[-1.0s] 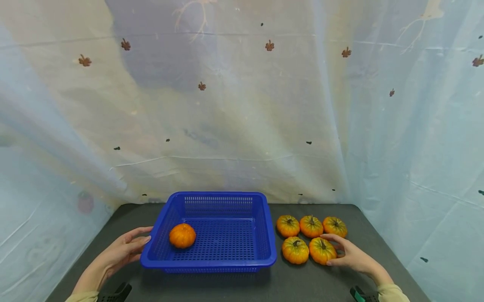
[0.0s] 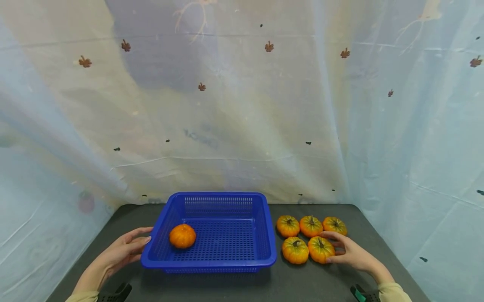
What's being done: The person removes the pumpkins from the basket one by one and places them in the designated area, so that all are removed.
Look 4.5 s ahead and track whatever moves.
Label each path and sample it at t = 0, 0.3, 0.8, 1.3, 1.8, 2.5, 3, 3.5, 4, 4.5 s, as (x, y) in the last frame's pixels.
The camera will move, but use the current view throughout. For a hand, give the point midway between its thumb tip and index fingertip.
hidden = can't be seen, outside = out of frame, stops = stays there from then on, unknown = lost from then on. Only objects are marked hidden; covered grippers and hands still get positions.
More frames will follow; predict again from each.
right hand: (322, 246) (325, 242) (315, 229) (293, 218) (264, 216) (226, 219) (207, 221) (193, 223) (184, 227) (180, 232)

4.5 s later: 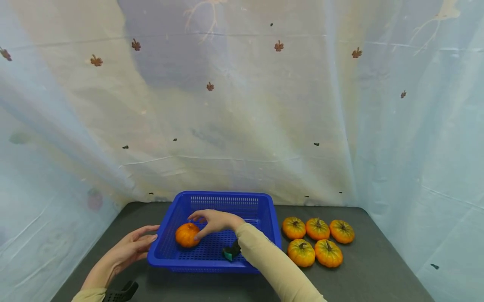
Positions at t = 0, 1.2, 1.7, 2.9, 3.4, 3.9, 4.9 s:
small orange pumpkin: (188, 236) (187, 241) (192, 245) (211, 253) (217, 249) (221, 237) (246, 211)
right hand: (186, 231) (178, 243) (180, 249) (199, 256) (205, 249) (212, 237) (243, 210)

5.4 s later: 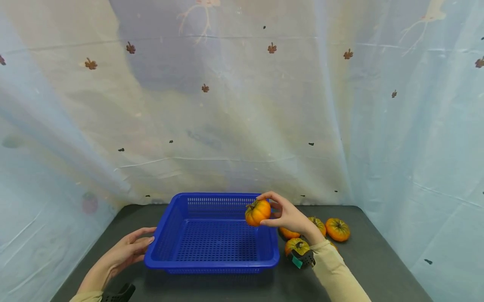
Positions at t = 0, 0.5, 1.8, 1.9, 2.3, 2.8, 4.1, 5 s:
small orange pumpkin: (258, 213) (285, 212) (344, 241) (348, 244) (355, 253) (357, 261) (352, 255) (351, 252)
right hand: (256, 212) (285, 213) (346, 240) (349, 243) (357, 252) (357, 256) (351, 254) (354, 252)

